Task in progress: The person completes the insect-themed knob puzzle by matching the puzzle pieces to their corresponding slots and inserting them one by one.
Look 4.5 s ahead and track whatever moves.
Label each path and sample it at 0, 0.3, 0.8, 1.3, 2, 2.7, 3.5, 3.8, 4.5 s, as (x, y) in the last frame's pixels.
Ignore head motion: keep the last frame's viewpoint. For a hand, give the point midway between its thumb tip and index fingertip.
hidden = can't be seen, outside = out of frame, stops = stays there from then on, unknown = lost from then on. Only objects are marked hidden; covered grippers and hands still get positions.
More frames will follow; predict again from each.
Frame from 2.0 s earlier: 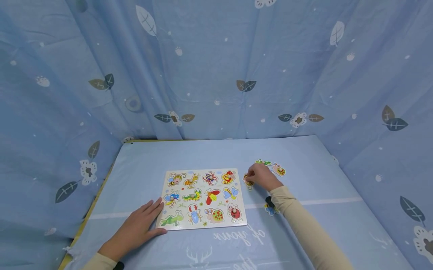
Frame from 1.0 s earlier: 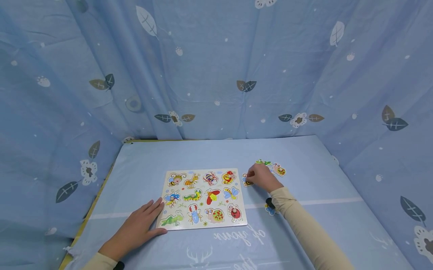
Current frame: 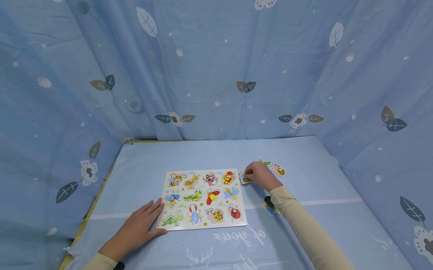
striped bee puzzle piece: (245, 177) (239, 176) (226, 177) (210, 178) (194, 180) (183, 181) (175, 181) stops
right hand: (242, 178) (237, 176) (222, 175) (207, 177) (191, 179) (181, 181) (174, 182) (172, 181) (170, 181)

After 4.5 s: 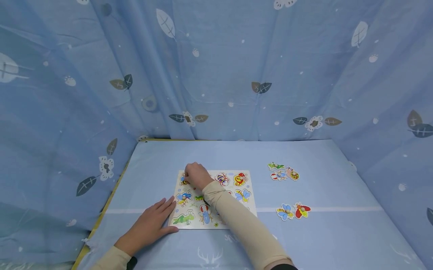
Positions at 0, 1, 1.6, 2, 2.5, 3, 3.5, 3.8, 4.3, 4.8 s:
blue stag beetle puzzle piece: (279, 176) (279, 176) (279, 176) (277, 175) (277, 174) (274, 175) (267, 176) (260, 178) (246, 186) (231, 197)
right hand: (183, 180) (222, 172) (276, 172) (276, 176) (274, 176) (271, 176) (263, 178) (256, 179) (240, 188) (224, 198)

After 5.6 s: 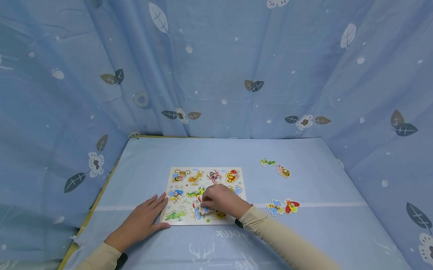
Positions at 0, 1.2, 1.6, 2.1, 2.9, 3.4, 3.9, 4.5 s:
right hand: (199, 207) (194, 213) (194, 214) (194, 214) (195, 214) (221, 193) (271, 171) (281, 172)

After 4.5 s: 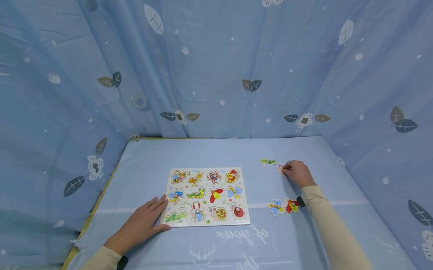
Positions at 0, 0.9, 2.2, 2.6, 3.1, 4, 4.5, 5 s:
spotted snail puzzle piece: (283, 170) (283, 171) (258, 175) (251, 177) (244, 181) (231, 193) (222, 203) (219, 212)
right hand: (281, 171) (282, 171) (257, 176) (250, 179) (243, 183) (229, 194) (220, 205) (216, 214)

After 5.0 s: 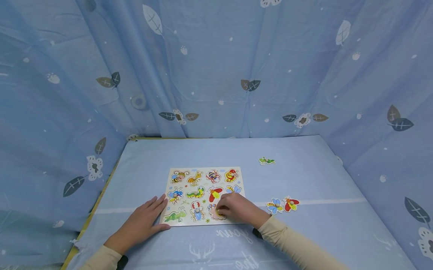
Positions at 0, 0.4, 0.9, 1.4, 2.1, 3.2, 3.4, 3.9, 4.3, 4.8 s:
blue-winged butterfly puzzle piece: (275, 205) (275, 205) (275, 205) (275, 205) hidden (274, 207) (273, 206) (263, 201) (256, 197) (247, 195)
right hand: (215, 213) (215, 214) (214, 215) (214, 214) (245, 206) (274, 207) (273, 206) (264, 202) (256, 198) (246, 196)

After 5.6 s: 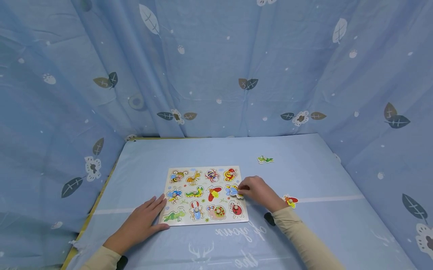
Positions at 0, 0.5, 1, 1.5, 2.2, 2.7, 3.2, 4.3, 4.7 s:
red-winged firefly puzzle piece: (290, 201) (290, 201) (290, 201) (290, 201) (290, 201) (289, 203) (289, 202) (283, 199) (271, 195)
right hand: (235, 193) (232, 193) (231, 192) (230, 193) (252, 194) (282, 203) (288, 205) (282, 200) (270, 196)

